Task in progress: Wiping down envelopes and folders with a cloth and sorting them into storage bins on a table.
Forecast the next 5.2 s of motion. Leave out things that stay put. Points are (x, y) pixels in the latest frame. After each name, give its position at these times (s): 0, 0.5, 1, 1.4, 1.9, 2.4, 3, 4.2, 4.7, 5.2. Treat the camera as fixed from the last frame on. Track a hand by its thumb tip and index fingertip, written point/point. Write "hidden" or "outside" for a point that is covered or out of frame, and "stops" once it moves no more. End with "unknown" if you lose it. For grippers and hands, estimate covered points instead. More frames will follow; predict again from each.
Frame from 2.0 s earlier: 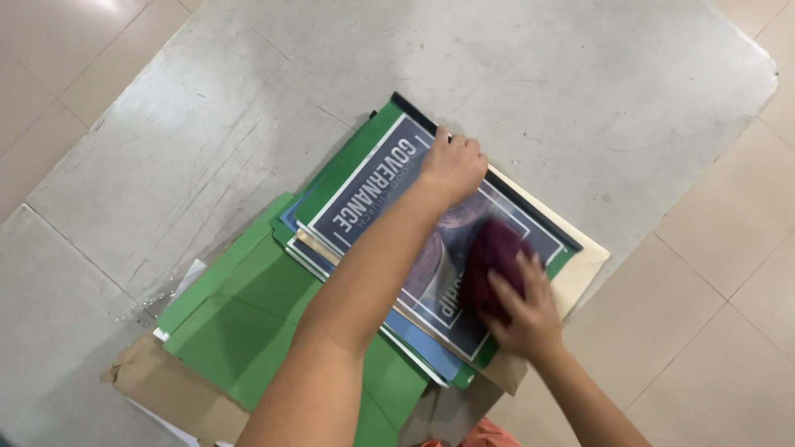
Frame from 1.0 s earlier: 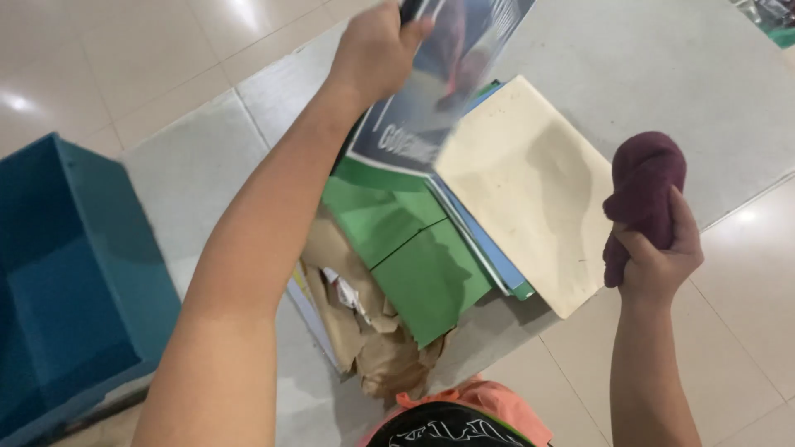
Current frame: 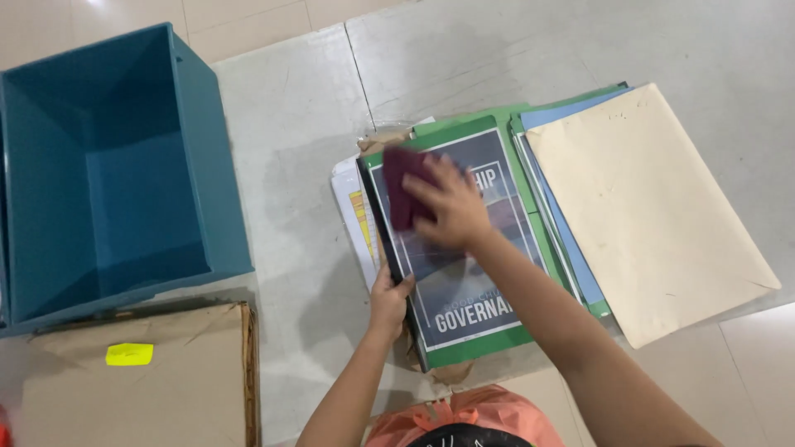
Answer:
maroon cloth: (412, 189) (490, 273) (566, 264) (637, 255) (334, 244) (501, 167) (524, 157) (444, 223) (125, 323) (139, 313)
green Discipleship folder with black spine: (457, 242) (446, 242) (524, 175) (449, 232) (461, 221) (443, 233) (439, 236) (322, 235) (127, 401) (133, 400)
left hand: (412, 277)/(405, 257) (403, 276)/(400, 265) (453, 309)/(470, 264) (450, 287)/(456, 266) (456, 300)/(452, 287) (445, 292)/(462, 280) (441, 296)/(448, 272) (245, 357)/(235, 341) (185, 446)/outside (179, 435)/outside
right hand: (418, 223)/(408, 177) (481, 314)/(497, 268) (495, 235)/(498, 189) (638, 261)/(646, 226) (356, 278)/(326, 252) (494, 201)/(511, 165) (505, 186)/(533, 156) (426, 237)/(404, 228) (136, 342)/(121, 305) (185, 325)/(139, 302)

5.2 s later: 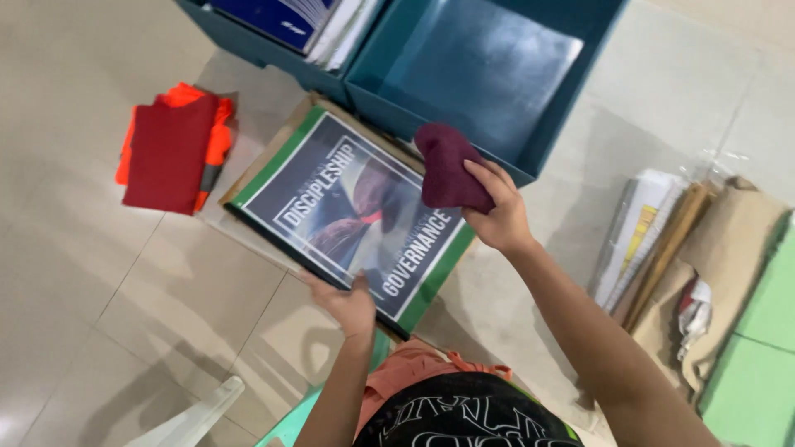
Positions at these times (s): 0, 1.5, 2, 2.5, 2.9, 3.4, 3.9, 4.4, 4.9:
maroon cloth: (452, 170) outside outside outside outside outside outside outside (792, 426)
green Discipleship folder with black spine: (354, 217) (326, 188) stops
left hand: (361, 273)/(305, 263) outside/(767, 365) (687, 393)/(685, 376) (678, 390)/(678, 371) (693, 384)/(690, 369) outside/(790, 241) (674, 319)/(667, 306) (675, 314)/(666, 304) (671, 306)/(661, 293)
right hand: (467, 210)/(467, 164) outside (711, 419)/(772, 409) (766, 335)/(794, 313) outside outside outside outside (718, 446)/(752, 425)

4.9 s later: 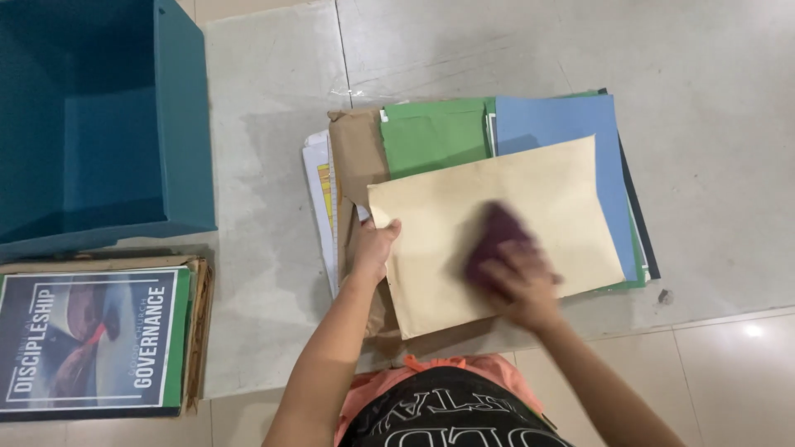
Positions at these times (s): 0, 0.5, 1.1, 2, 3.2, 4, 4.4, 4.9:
maroon cloth: (502, 248) (618, 179) (293, 316) (279, 245) stops
green Discipleship folder with black spine: (87, 341) (87, 341) (87, 341) (87, 341) (137, 347) outside outside outside
cream envelope: (494, 233) (447, 245) (105, 401) (163, 361) (345, 202) (125, 333) (106, 336) (145, 323)
left hand: (400, 222)/(397, 215) (335, 271)/(339, 257) outside (12, 346)/(18, 345) (68, 409)/(57, 421) outside outside outside
right hand: (492, 296)/(487, 266) (601, 195)/(659, 141) (304, 318)/(278, 274) (255, 340)/(253, 328) (379, 219)/(379, 212) (131, 271)/(130, 255) (125, 272)/(114, 247) (78, 302)/(84, 286)

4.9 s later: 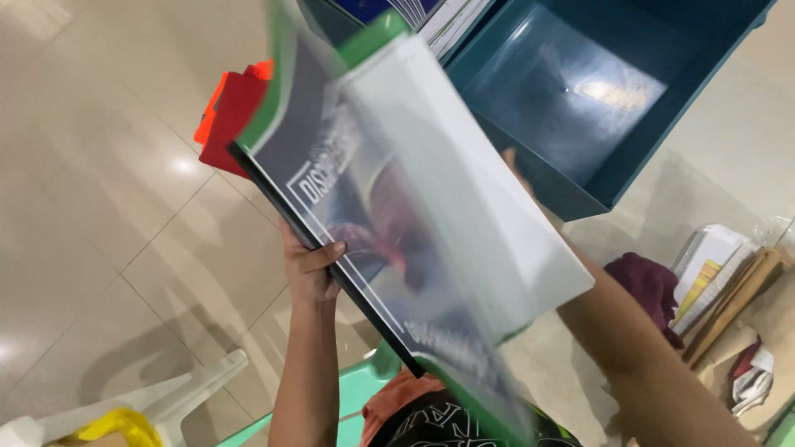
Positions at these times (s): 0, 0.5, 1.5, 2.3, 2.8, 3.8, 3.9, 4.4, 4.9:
maroon cloth: (643, 292) (643, 292) (643, 292) (643, 292) (620, 338) outside outside outside outside
green Discipleship folder with black spine: (391, 230) (390, 216) (409, 220) stops
cream envelope: (482, 258) (602, 326) stops
left hand: (342, 243)/(298, 193) (359, 247)/(311, 225) outside (745, 328)/(763, 307) (606, 229)/(616, 202) (723, 405)/(728, 384) (713, 419)/(728, 404) (707, 423)/(732, 411) outside
right hand: (451, 186)/(447, 171) (468, 195)/(458, 171) outside outside (627, 366)/(638, 334) outside outside outside outside

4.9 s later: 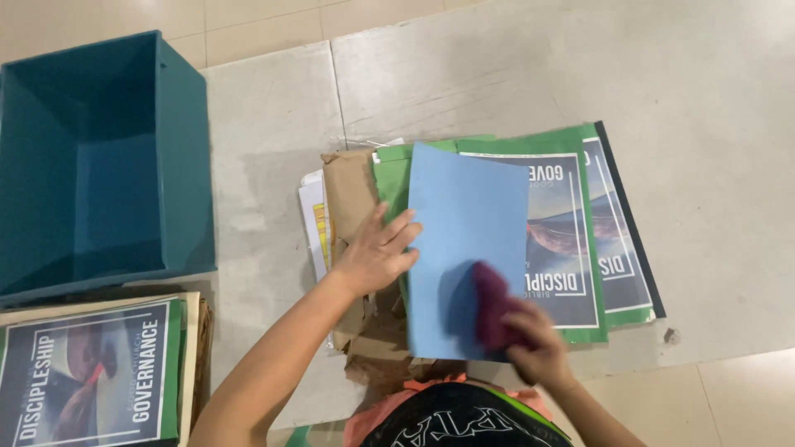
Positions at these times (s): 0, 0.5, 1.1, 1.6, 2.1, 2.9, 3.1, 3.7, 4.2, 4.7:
maroon cloth: (497, 310) (723, 237) (465, 151) (467, 276) (419, 228) (151, 366) (153, 362) (553, 239) (587, 168) (550, 182)
light blue folder: (467, 251) (502, 227) (457, 245) (446, 219) (120, 296) (90, 367) (86, 368) (161, 302) stops
green Discipleship folder without spine: (556, 236) (556, 236) (556, 236) (556, 236) (556, 236) (556, 236) (556, 236) (556, 236) (527, 215) (554, 217)
left hand: (411, 256)/(409, 258) (436, 195)/(426, 199) (406, 234)/(407, 239) (423, 244)/(409, 227) (189, 351)/(164, 352) (156, 398)/(104, 397) (158, 392)/(106, 388) (483, 227)/(454, 190) (479, 221)/(477, 206) (526, 152)/(543, 136)
right hand: (514, 346)/(506, 320) (687, 268)/(730, 244) (443, 185)/(449, 150) (472, 333)/(472, 294) (440, 257)/(441, 225) (237, 370)/(189, 366) (242, 369)/(194, 358) (532, 276)/(548, 244) (543, 205)/(568, 174) (501, 249)/(510, 208)

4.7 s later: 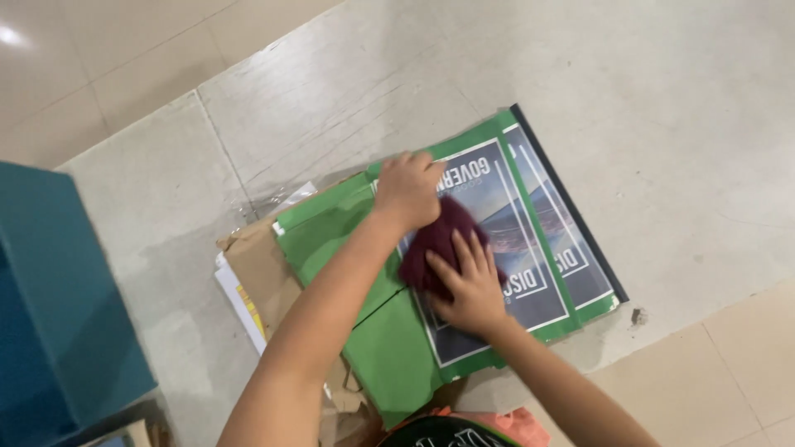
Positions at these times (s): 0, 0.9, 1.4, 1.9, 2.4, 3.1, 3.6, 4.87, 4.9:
maroon cloth: (447, 248) (421, 354) (468, 327) (498, 330) (538, 250) (483, 246) (573, 268) (399, 341) (411, 316)
green Discipleship folder without spine: (478, 248) (441, 305) (495, 300) (486, 292) (497, 281) (365, 300) (372, 308) (402, 320) (399, 319)
green Discipleship folder with black spine: (559, 214) (548, 322) (513, 445) stops
left hand: (430, 191)/(444, 167) (497, 264)/(532, 222) (448, 236)/(433, 191) (471, 214)/(452, 168) (426, 247)/(426, 206) (318, 376)/(317, 356) (309, 424)/(333, 413) (316, 402)/(338, 389) (318, 402)/(342, 388)
right hand: (433, 297)/(429, 254) (398, 403)/(395, 361) (459, 374)/(460, 337) (486, 376)/(487, 338) (524, 279)/(555, 239) (462, 273)/(480, 243) (565, 288)/(596, 248) (405, 386)/(395, 351) (414, 368)/(409, 330)

